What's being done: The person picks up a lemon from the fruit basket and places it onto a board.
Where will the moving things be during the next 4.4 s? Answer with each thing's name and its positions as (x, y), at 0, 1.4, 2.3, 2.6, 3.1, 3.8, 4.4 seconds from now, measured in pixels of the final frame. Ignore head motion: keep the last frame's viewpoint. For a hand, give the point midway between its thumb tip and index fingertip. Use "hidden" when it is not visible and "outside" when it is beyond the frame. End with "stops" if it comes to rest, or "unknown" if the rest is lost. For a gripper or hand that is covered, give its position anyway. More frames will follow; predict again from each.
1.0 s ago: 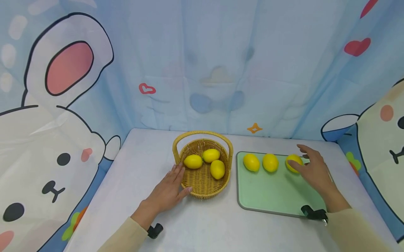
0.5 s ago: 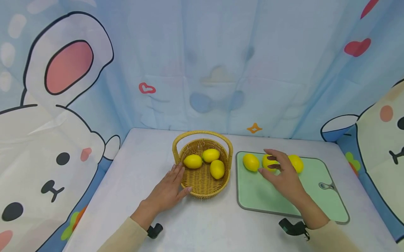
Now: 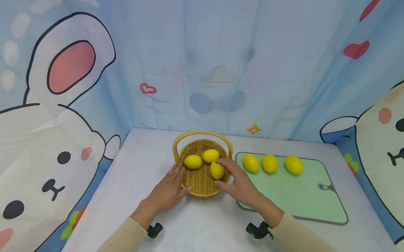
yellow lemon: (217, 169) (197, 169) (189, 173) (190, 173) (197, 169) (215, 174) (243, 177)
right hand: (226, 170) (208, 166) (198, 172) (199, 171) (206, 166) (224, 173) (250, 175)

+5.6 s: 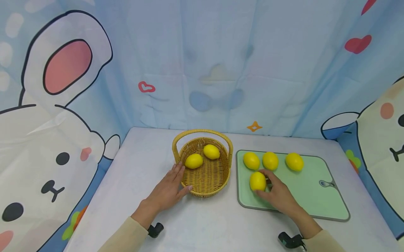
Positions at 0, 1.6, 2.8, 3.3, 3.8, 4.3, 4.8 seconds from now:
right hand: (266, 178) (264, 176) (268, 171) (257, 166) (219, 157) (207, 155) (201, 162)

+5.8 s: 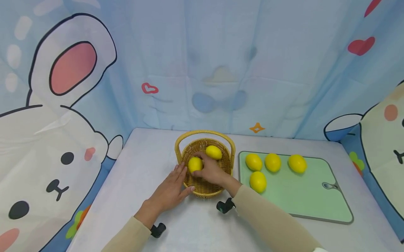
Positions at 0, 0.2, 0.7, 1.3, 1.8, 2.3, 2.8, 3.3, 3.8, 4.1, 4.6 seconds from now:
yellow lemon: (195, 165) (196, 163) (200, 162) (208, 164) (223, 167) (261, 166) (284, 175) (282, 183) stops
right hand: (204, 162) (207, 160) (209, 159) (217, 162) (232, 165) (269, 163) (292, 170) (289, 178) stops

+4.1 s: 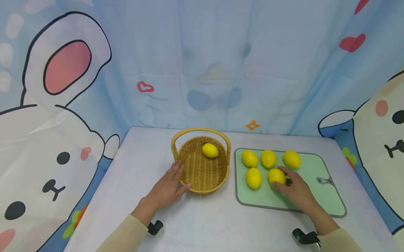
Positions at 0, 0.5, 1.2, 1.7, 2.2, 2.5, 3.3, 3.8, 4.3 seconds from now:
yellow lemon: (210, 150) (210, 150) (210, 150) (210, 150) (210, 150) (210, 150) (210, 150) (206, 150) (197, 159)
right hand: (283, 173) (284, 173) (285, 173) (287, 171) (289, 164) (277, 158) (212, 151) (211, 147) (205, 155)

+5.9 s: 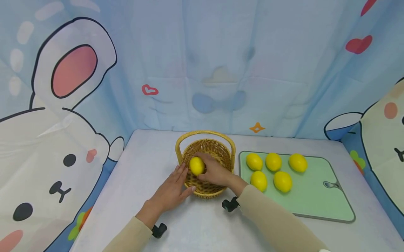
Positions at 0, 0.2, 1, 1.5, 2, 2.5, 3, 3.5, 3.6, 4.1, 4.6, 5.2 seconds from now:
yellow lemon: (197, 166) (200, 164) (211, 167) (245, 166) (293, 169) (308, 181) stops
right hand: (207, 164) (210, 162) (221, 166) (255, 166) (300, 167) (314, 178) stops

